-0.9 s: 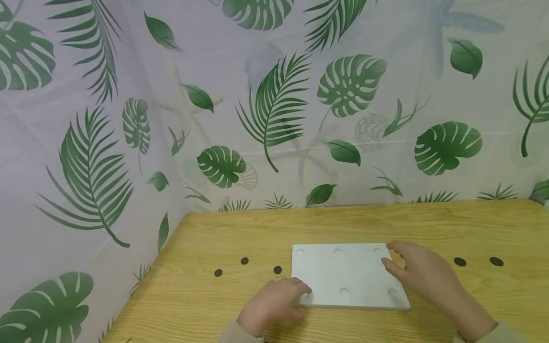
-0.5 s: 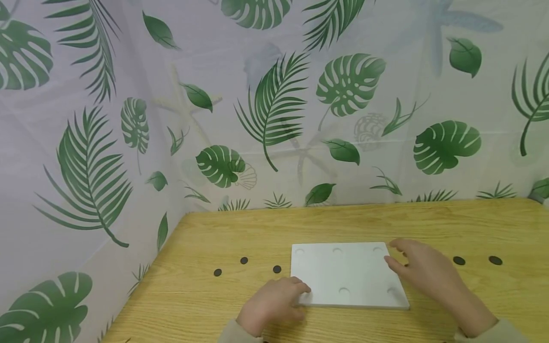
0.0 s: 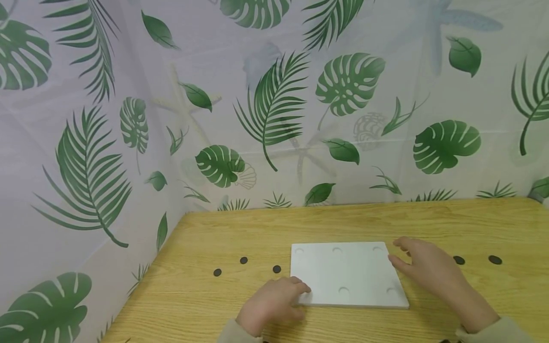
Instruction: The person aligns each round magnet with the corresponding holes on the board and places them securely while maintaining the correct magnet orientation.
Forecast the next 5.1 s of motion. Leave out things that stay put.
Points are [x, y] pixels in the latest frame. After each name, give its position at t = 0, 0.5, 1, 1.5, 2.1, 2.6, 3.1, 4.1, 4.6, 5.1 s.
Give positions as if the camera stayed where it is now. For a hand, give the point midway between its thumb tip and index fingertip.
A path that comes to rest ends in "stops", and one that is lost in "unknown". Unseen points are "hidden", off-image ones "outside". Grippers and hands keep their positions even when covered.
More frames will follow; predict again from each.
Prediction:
round black magnet: [408, 254] [408, 254] [408, 254] [408, 254] [408, 254] hidden hidden [405, 266] [405, 268] [402, 275]
right hand: [389, 247] [391, 249] [394, 250] [396, 252] [397, 251] [396, 249] [399, 253] [408, 259] [406, 262] [402, 269]

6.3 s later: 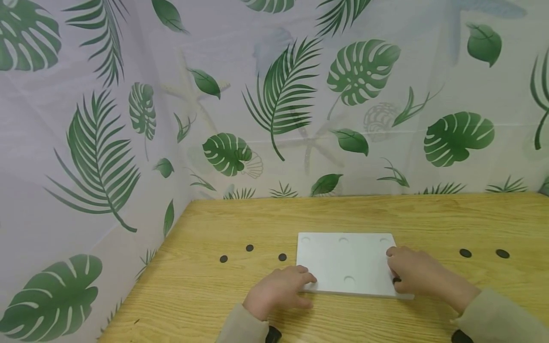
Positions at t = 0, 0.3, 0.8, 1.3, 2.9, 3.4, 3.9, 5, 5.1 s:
round black magnet: [466, 252] [466, 252] [466, 252] hidden hidden hidden hidden [408, 240] [404, 239]
right hand: [396, 274] [395, 274] [400, 268] [415, 255] unknown

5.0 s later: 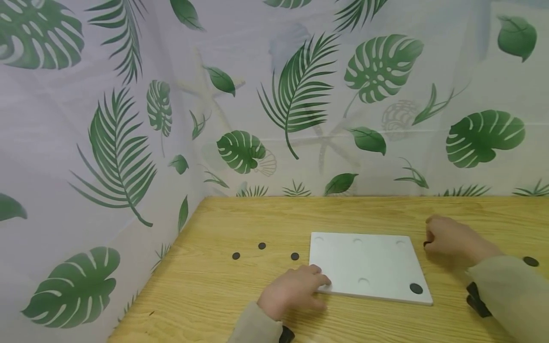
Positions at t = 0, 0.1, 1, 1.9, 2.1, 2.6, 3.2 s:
round black magnet: [426, 244] [423, 243] [401, 242] stops
right hand: [423, 239] [421, 239] [400, 237] [397, 239] [397, 239] [397, 238] [411, 239]

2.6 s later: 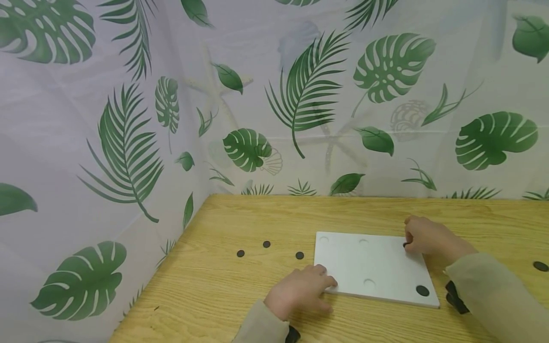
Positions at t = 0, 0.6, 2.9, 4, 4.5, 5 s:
round black magnet: [540, 266] [540, 266] hidden hidden hidden [450, 259]
right hand: [404, 240] [418, 241] unknown

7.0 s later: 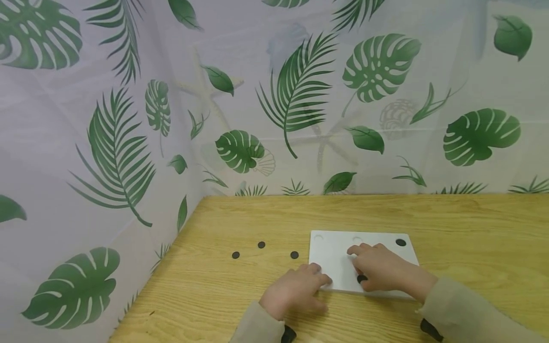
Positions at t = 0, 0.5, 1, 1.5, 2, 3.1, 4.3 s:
left hand: [334, 287] [334, 287] [334, 287] [335, 287] [334, 285] [302, 233] [303, 259]
right hand: [364, 272] [365, 272] [376, 262] [390, 263] [400, 270] [407, 279] [407, 278]

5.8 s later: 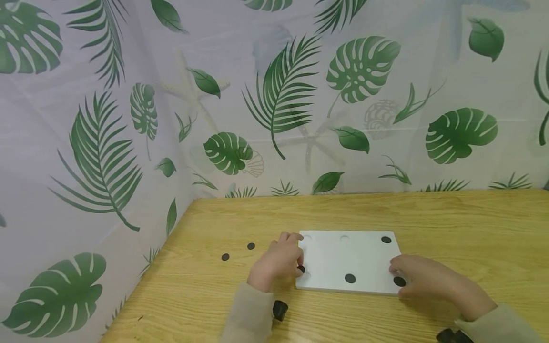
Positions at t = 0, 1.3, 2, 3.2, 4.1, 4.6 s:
left hand: [306, 263] [311, 267] [304, 245] [264, 235] [263, 236] [281, 235]

